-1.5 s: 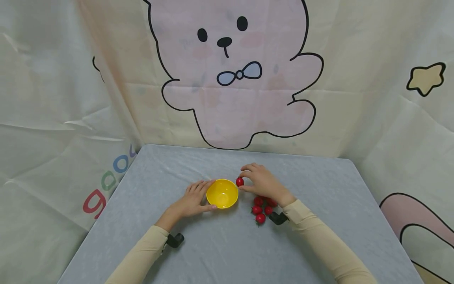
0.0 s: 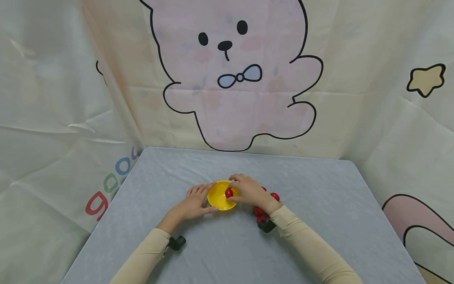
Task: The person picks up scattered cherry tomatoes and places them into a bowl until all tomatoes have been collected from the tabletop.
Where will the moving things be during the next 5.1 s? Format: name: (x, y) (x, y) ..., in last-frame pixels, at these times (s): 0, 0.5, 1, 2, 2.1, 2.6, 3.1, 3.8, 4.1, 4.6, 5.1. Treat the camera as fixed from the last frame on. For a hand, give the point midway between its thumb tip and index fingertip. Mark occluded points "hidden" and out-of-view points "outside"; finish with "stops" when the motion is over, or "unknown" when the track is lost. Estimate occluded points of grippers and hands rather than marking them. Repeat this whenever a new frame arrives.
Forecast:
red cherry tomato: (229, 193) (227, 195) (226, 195) (220, 200) stops
right hand: (231, 196) (228, 197) (228, 197) (242, 181) (246, 179) (259, 181) (263, 188) (264, 193) (263, 194) (264, 192) (261, 187)

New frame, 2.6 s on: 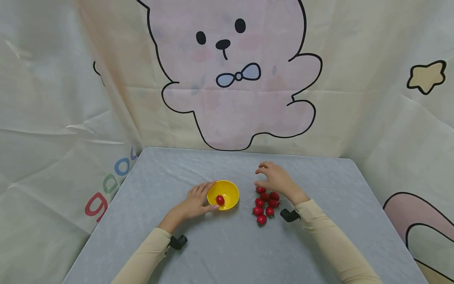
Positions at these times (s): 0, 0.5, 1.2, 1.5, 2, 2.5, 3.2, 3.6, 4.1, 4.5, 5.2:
red cherry tomato: (261, 189) (261, 189) (261, 190) (260, 189) (260, 188) (258, 183) (243, 181) (234, 184) (230, 190) (229, 193) (228, 197)
right hand: (259, 180) (263, 187) (264, 192) (263, 193) (264, 192) (261, 187) (245, 184) (236, 187) (232, 192) (230, 195) (230, 197)

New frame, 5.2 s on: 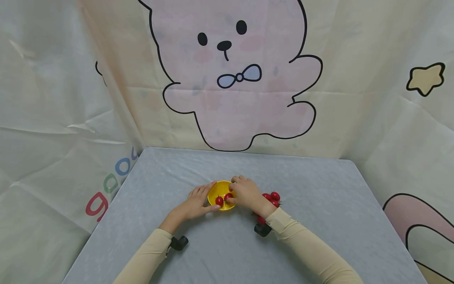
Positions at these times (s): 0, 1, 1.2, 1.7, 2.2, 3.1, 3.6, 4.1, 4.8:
red cherry tomato: (267, 196) (267, 196) (267, 196) (267, 196) (267, 196) (266, 197) (265, 193) (255, 187) (238, 187)
right hand: (231, 197) (250, 188) (257, 190) (268, 195) (270, 199) (269, 200) (267, 196) (258, 190) (240, 190)

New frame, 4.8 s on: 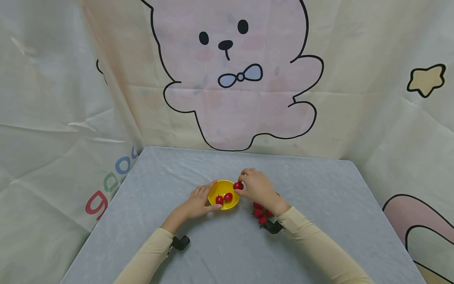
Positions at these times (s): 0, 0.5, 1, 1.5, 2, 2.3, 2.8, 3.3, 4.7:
red cherry tomato: (238, 186) (231, 193) stops
right hand: (240, 190) (232, 195) (230, 199) (228, 201) (230, 199) (235, 196) (245, 193) (255, 194) (262, 205)

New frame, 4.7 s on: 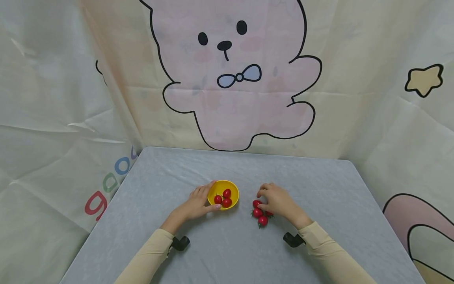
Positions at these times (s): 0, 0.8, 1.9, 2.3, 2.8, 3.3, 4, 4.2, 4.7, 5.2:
red cherry tomato: (257, 204) (258, 204) (258, 203) (258, 200) (256, 198) (251, 193) (243, 188) (241, 188) (236, 188) (233, 189)
right hand: (261, 205) (260, 207) (260, 206) (260, 204) (258, 201) (254, 197) (245, 192) (244, 192) (238, 191) (235, 192)

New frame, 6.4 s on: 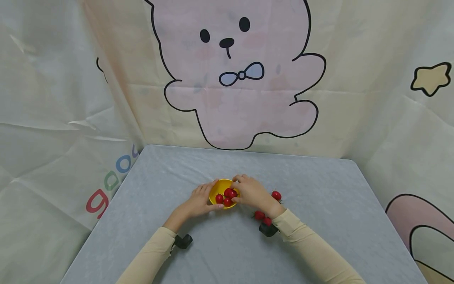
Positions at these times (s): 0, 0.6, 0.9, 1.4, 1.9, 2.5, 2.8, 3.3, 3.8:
right hand: (234, 196) (234, 197) (236, 195) (245, 193) (258, 196) (271, 201) (275, 203) (278, 205) (279, 206)

